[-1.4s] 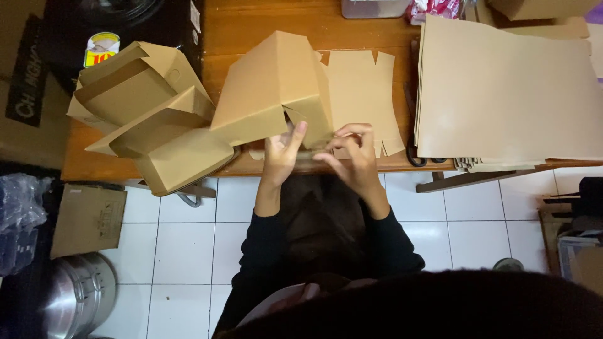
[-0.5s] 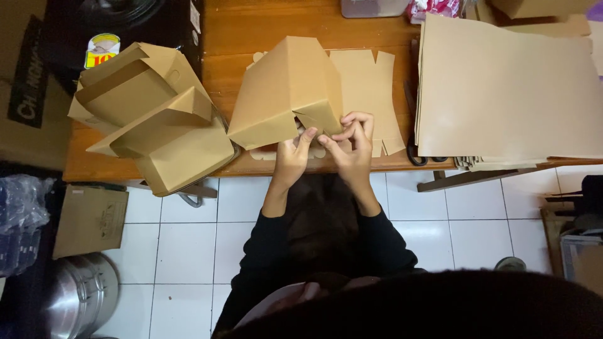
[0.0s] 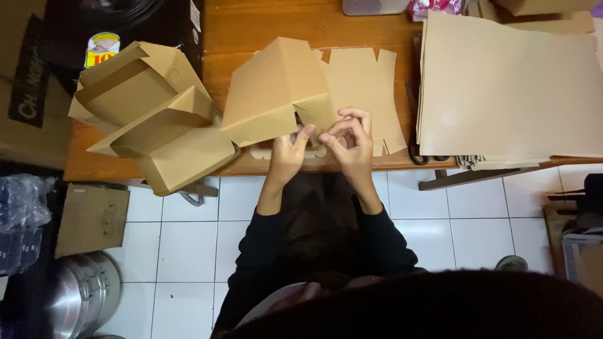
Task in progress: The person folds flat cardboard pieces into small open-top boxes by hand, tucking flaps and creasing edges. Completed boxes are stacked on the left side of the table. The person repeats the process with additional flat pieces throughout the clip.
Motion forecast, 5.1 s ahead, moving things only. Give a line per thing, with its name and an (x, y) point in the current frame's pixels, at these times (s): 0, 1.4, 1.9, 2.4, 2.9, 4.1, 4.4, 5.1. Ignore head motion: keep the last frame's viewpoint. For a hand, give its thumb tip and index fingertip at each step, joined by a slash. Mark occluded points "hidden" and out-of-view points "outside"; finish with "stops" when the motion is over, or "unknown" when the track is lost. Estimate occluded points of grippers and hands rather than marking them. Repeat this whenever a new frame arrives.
brown cardboard box with hinged lid: (281, 96) (321, 92) (312, 86) (313, 101) (318, 105) (315, 101) (317, 100) (312, 93)
left hand: (314, 125)/(310, 109) (339, 124)/(336, 79) (335, 137)/(340, 135) (337, 132)/(341, 121) (337, 126)/(336, 116) (331, 127)/(327, 121) (333, 125)/(322, 95) (322, 116)/(318, 102)
right hand: (320, 134)/(331, 132) (360, 106)/(388, 85) (347, 120)/(360, 106) (352, 128)/(364, 103) (351, 120)/(386, 103) (343, 118)/(375, 104) (344, 115)/(357, 99) (330, 140)/(339, 137)

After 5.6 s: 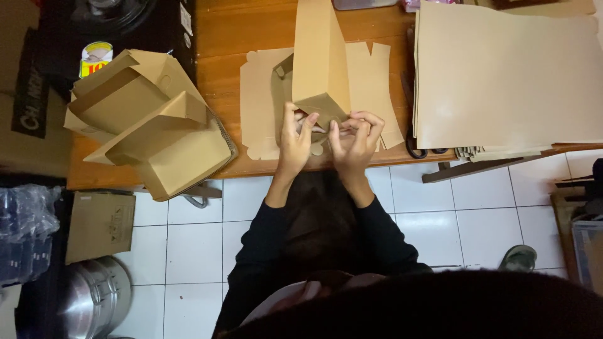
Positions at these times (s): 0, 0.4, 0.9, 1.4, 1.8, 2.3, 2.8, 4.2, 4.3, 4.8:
brown cardboard box with hinged lid: (313, 80) (311, 84) (311, 92) (339, 94) (318, 119) (311, 107) (305, 85) (314, 101) stops
left hand: (314, 113)/(307, 107) (312, 115)/(306, 105) (323, 127)/(332, 117) (313, 146)/(326, 137) (266, 91)/(260, 74) (261, 49)/(277, 51) (276, 34)/(264, 40) (280, 46)/(282, 45) (280, 49)/(280, 48) (285, 48)/(287, 47)
right hand: (334, 120)/(345, 127) (326, 121)/(336, 121) (360, 115)/(376, 89) (375, 133)/(414, 106) (384, 153)/(404, 133) (375, 40)/(344, 23) (354, 9)/(328, 7) (329, 34)/(325, 38) (324, 35)/(321, 33) (339, 33)/(335, 38)

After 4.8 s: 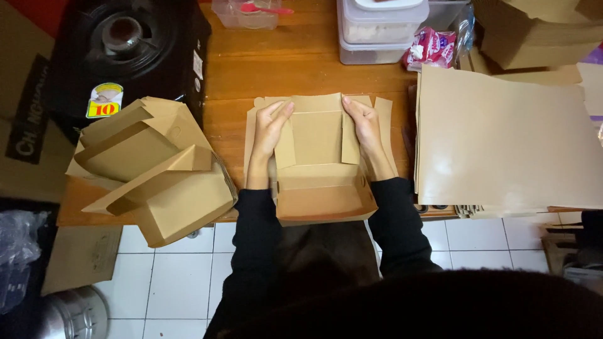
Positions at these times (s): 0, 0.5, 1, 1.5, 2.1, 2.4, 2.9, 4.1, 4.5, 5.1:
brown cardboard box with hinged lid: (318, 160) (315, 139) (315, 138) (316, 136) (316, 136) (317, 139) (305, 120) (147, 207) (144, 185) (150, 185)
left hand: (292, 108)/(295, 107) (284, 100)/(287, 93) (285, 103)/(281, 97) (288, 103)/(287, 97) (278, 102)/(278, 97) (284, 103)/(281, 97) (260, 99)/(261, 96) (102, 207)/(82, 201) (95, 191)/(85, 187) (104, 192)/(103, 188)
right hand: (346, 99)/(341, 102) (358, 90)/(352, 87) (363, 104)/(369, 76) (366, 106)/(368, 78) (354, 98)/(354, 90) (352, 94)/(354, 96) (343, 107)/(340, 108) (185, 174)/(200, 158) (188, 176)/(196, 166) (198, 162)/(197, 158)

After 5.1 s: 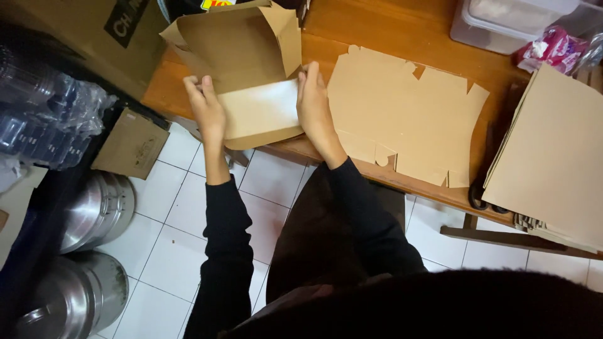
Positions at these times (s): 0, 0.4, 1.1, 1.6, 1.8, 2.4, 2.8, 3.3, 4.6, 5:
brown cardboard box with hinged lid: (250, 83) (249, 83) (253, 95) (256, 98) (260, 92) (265, 101) stops
die-cut brown cardboard box blank: (403, 117) (403, 117) (403, 117) (403, 117) (403, 117) (439, 120) (446, 115) (490, 88) (454, 105) (460, 105)
left hand: (204, 78)/(199, 77) (211, 83)/(202, 80) (218, 87)/(196, 84) (221, 95)/(204, 83) (229, 84)/(220, 83) (350, 162)/(356, 145) (349, 168)/(354, 143) (363, 168)/(358, 130) (370, 129)/(379, 128) (368, 145)/(343, 127)
right hand: (302, 75)/(301, 72) (298, 83)/(303, 81) (293, 95)/(310, 68) (300, 98)/(308, 70) (292, 83)/(313, 55) (370, 163)/(375, 159) (430, 131)/(424, 137) (512, 143)/(494, 142) (439, 172)/(441, 168) (412, 164)/(418, 169)

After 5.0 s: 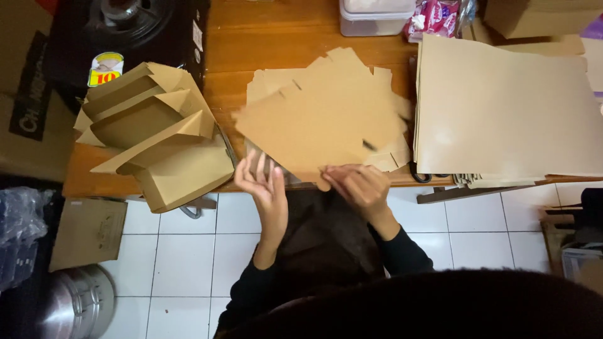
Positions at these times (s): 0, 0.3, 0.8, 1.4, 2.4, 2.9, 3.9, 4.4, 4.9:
die-cut brown cardboard box blank: (322, 118) (320, 119) (322, 116) (328, 110) (344, 78) (336, 119) (335, 112) (334, 154) (337, 148)
left hand: (280, 169)/(252, 160) (269, 153)/(247, 139) (260, 146)/(265, 134) (277, 157)/(288, 145) (255, 149)/(273, 126) (304, 184)/(312, 171) (308, 152)/(302, 152) (270, 243)/(293, 170) (298, 149)/(290, 157)
right hand: (327, 172)/(333, 175) (307, 176)/(309, 172) (319, 148)/(320, 151) (278, 163)/(291, 125) (387, 165)/(368, 160) (352, 181)/(348, 175) (351, 165)/(362, 137) (379, 178)/(386, 177) (381, 162)/(394, 162)

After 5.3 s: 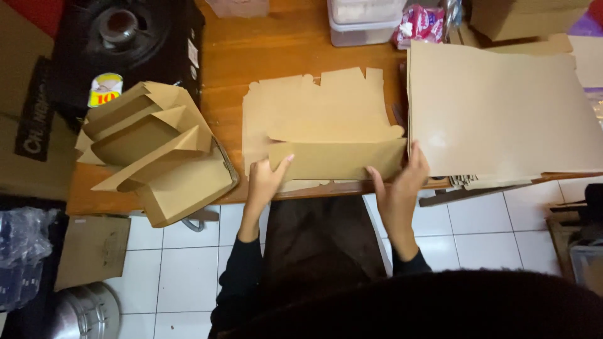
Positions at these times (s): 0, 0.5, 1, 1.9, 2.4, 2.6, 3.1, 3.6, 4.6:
die-cut brown cardboard box blank: (337, 155) (387, 120) (349, 126) (326, 127) (331, 124) (332, 140) (325, 151) (326, 135) (312, 130)
left hand: (291, 158)/(283, 165) (364, 195)/(360, 168) (275, 196)/(304, 170) (307, 184)/(306, 182) (298, 208)/(299, 149) (293, 195)/(291, 147) (284, 177)/(284, 173) (287, 143)/(276, 140) (341, 189)/(342, 164)
right hand: (371, 167)/(413, 145) (329, 192)/(359, 169) (383, 171)/(382, 156) (343, 179)/(351, 180) (363, 168)/(372, 170) (383, 185)/(389, 182) (366, 181)/(365, 170) (356, 151)/(375, 154) (365, 172)/(357, 160)

